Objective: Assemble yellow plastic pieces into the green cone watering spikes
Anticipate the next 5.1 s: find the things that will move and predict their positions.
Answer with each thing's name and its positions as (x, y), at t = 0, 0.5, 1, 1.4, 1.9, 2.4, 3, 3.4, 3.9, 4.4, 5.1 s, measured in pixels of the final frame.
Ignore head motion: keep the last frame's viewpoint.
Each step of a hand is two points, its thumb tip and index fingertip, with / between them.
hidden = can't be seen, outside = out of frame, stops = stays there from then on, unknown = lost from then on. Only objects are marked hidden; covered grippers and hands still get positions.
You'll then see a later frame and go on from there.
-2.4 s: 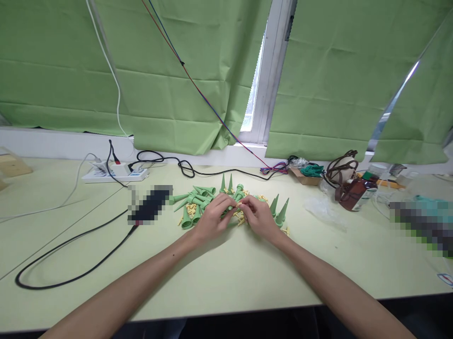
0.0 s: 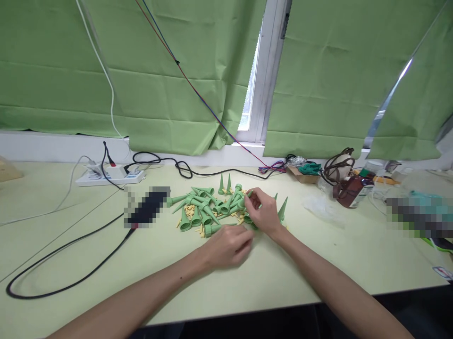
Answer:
green cone watering spike: (248, 200) (235, 189) (215, 188) (214, 188) (214, 189) (212, 188) (215, 187) stops
green cone watering spike: (205, 190) (205, 190) (205, 190) (205, 190) (205, 190) (205, 190) (205, 190) (205, 190) (203, 189) (202, 185) (229, 196)
left hand: (247, 240)/(250, 246) (247, 245)/(250, 252) (247, 247)/(248, 254) (247, 249)/(248, 256) (247, 248)/(247, 255) (247, 249)/(248, 256) (248, 249)/(247, 258) (249, 250)/(248, 258) (249, 250)/(249, 258) (248, 248)/(251, 256) (223, 196)/(224, 195)
right hand: (246, 197)/(246, 199) (236, 179)/(235, 182) (217, 175)/(219, 183) (216, 177)/(219, 185) (216, 180)/(218, 188) (216, 180)/(216, 183) (213, 189)/(208, 192) (212, 193)/(206, 194) (210, 193)/(206, 193) (211, 191)/(206, 189) (237, 207)/(236, 198)

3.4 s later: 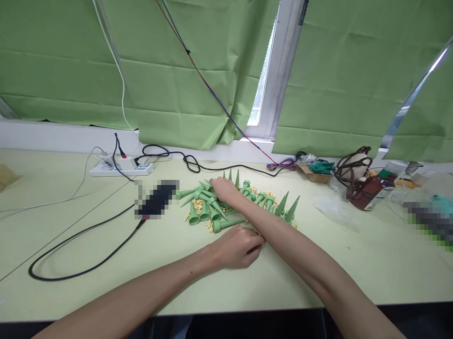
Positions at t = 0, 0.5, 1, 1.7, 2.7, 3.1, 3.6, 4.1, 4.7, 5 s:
green cone watering spike: (210, 184) (211, 183) (211, 179) (240, 192) (244, 202) (247, 210) (244, 209) (245, 208) stops
left hand: (257, 247)/(256, 255) (257, 247)/(257, 254) (256, 244)/(259, 253) (232, 191)/(232, 190) (247, 209)/(244, 211) (246, 217)/(242, 221) (245, 216)/(241, 220) (246, 211)/(243, 216) (245, 210)/(241, 216) (243, 208)/(240, 212)
right hand: (219, 188)/(213, 188) (217, 188)/(214, 188) (219, 186)/(214, 183) (246, 202)/(245, 194) (251, 197)/(248, 199) (252, 204)/(247, 207) (251, 217)/(248, 217) stops

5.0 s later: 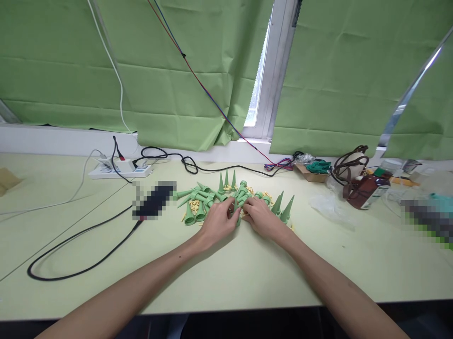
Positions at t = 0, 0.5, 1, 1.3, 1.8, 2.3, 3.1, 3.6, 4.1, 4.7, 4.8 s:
green cone watering spike: (236, 206) (236, 206) (237, 215) (236, 215) (236, 215) (237, 215) (237, 206) (230, 197) stops
small yellow plastic piece: hidden (244, 208) (239, 200) (238, 202) (241, 202) (242, 200) (250, 191) (246, 197) stops
left hand: (239, 209)/(236, 213) (240, 209)/(236, 214) (237, 200)/(234, 205) (235, 200)/(233, 209) (235, 202)/(235, 209) (235, 201)/(236, 208) (240, 212)/(240, 214) (237, 199)/(233, 202) stops
right hand: (244, 215)/(245, 218) (245, 206)/(246, 211) (243, 200)/(242, 202) (241, 203)/(241, 205) (243, 202)/(241, 206) (244, 201)/(241, 206) (252, 193)/(250, 197) (247, 198)/(245, 205) (245, 201)/(245, 209) stops

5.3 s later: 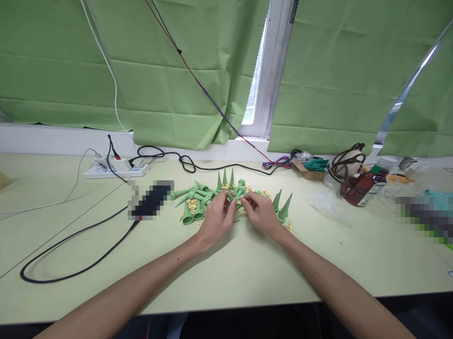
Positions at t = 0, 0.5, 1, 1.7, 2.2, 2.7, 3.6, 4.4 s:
green cone watering spike: (231, 199) (236, 201) (238, 204) (243, 211) (240, 196) (241, 197) (240, 199) (239, 202)
left hand: (236, 202)/(235, 201) (237, 208)/(239, 200) (234, 197)/(232, 199) (241, 199)/(234, 212) (242, 206)/(236, 209) (238, 205)/(239, 198) (240, 201)/(237, 211) (239, 206)/(245, 201)
right hand: (242, 200)/(243, 207) (243, 198)/(245, 205) (246, 194)/(247, 201) (247, 193)/(248, 202) (247, 193)/(249, 203) (249, 193)/(249, 202) (247, 194)/(248, 203) (246, 195)/(247, 204)

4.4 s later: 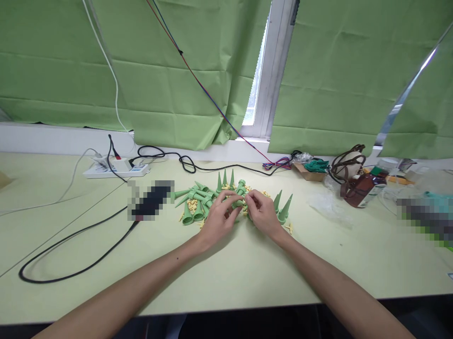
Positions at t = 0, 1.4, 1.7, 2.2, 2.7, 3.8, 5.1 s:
left hand: (239, 206)/(245, 201) (243, 206)/(235, 214) (241, 207)/(238, 211) (239, 204)/(235, 205) (237, 195)/(236, 212) (238, 208)/(244, 201) (239, 207)/(242, 202)

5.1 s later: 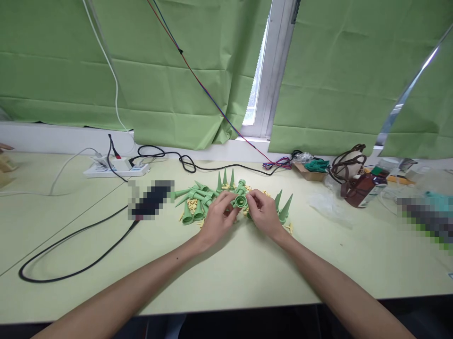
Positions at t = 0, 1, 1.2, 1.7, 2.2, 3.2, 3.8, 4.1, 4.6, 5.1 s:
left hand: (239, 206)/(242, 202) (240, 200)/(239, 209) (241, 203)/(241, 203) (238, 207)/(243, 202) (240, 204)/(236, 212) (245, 207)/(238, 202) (241, 207)/(236, 200) (243, 205)/(237, 210) (236, 194)/(236, 209) (243, 204)/(242, 206)

